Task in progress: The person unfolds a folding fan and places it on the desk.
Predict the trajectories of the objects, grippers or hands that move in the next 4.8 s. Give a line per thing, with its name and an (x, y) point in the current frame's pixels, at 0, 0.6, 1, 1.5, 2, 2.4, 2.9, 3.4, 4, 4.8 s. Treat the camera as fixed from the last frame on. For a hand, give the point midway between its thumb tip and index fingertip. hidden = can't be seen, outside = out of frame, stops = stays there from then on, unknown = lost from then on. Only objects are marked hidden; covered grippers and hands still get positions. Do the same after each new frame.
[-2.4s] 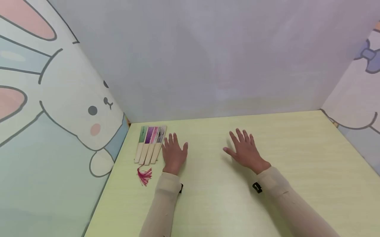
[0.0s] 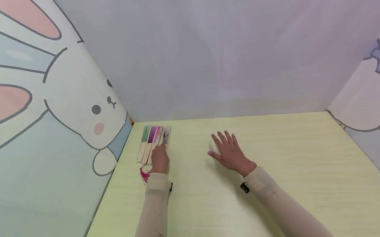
white folding fan with birds and flowers: (165, 143) (171, 144) (174, 144) (183, 139) (196, 138) (203, 139) (207, 139) (210, 139) (211, 141) (210, 145)
left hand: (163, 152) (167, 153) (171, 153) (182, 148) (195, 149) (202, 151) (206, 151) (210, 151) (208, 143) (207, 143)
right hand: (212, 145) (212, 146) (211, 146) (210, 145) (215, 137) (221, 133) (216, 136) (214, 136) (213, 137) (211, 141)

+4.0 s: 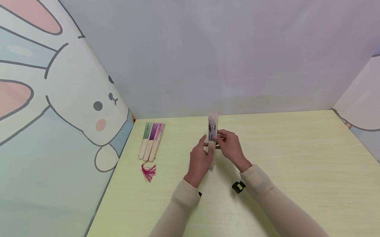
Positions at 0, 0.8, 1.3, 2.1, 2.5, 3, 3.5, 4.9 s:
white folding fan with birds and flowers: (213, 140) (211, 143) (212, 143) (214, 139) (215, 137) (215, 133) (216, 130) (217, 121)
left hand: (209, 141) (209, 142) (209, 142) (207, 140) (204, 139) (202, 137) (200, 136) (194, 135)
right hand: (215, 136) (213, 139) (215, 139) (223, 136) (227, 135) (230, 134) (234, 132) (242, 129)

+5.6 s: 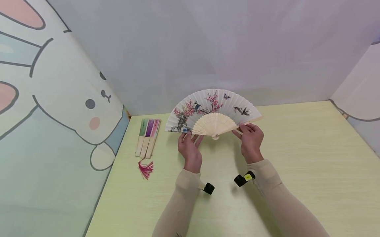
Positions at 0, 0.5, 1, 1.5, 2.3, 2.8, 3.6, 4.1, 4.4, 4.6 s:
white folding fan with birds and flowers: (214, 113) (215, 112) (214, 116) (215, 116) (219, 115) (234, 114) (260, 119) (276, 121) (285, 121) (289, 121)
left hand: (189, 131) (189, 130) (188, 130) (188, 131) (193, 130) (203, 129) (227, 128) (238, 129) (245, 128) (249, 128)
right hand: (244, 124) (244, 123) (246, 125) (246, 125) (251, 122) (269, 123) (295, 129) (311, 129) (323, 130) (326, 131)

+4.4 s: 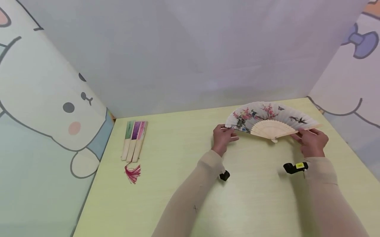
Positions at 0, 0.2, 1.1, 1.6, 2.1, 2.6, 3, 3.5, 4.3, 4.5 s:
white folding fan with birds and flowers: (271, 120) (275, 120) (279, 123) stops
left hand: (233, 127) (237, 128) (238, 129) (225, 126) (205, 120) (192, 122) (184, 124) (168, 129) (145, 139) (141, 142)

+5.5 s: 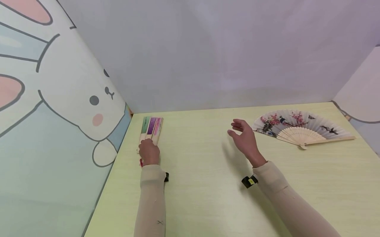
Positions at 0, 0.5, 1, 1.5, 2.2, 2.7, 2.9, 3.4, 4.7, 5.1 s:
pink blossom folding fan: (156, 135) (158, 134) (161, 133) (172, 126) (195, 124) (206, 125) (209, 126) (215, 128) (219, 132) (218, 132)
left hand: (151, 146) (153, 148) (157, 147) (168, 140) (189, 138) (200, 140) (205, 142) (211, 144) (216, 132) (216, 133)

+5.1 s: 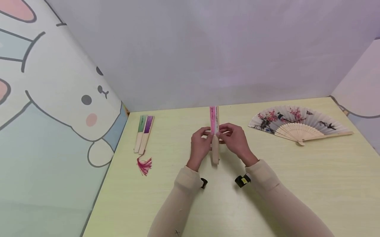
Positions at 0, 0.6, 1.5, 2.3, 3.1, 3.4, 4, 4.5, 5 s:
pink blossom folding fan: (215, 134) (215, 134) (216, 131) (215, 125) (215, 120) (215, 119) (214, 117) stops
left hand: (214, 131) (212, 132) (208, 130) (201, 129) (196, 128) (195, 128) (192, 129) stops
right hand: (218, 131) (219, 132) (226, 131) (233, 126) (238, 124) (239, 123) (241, 123) (242, 122) (244, 123)

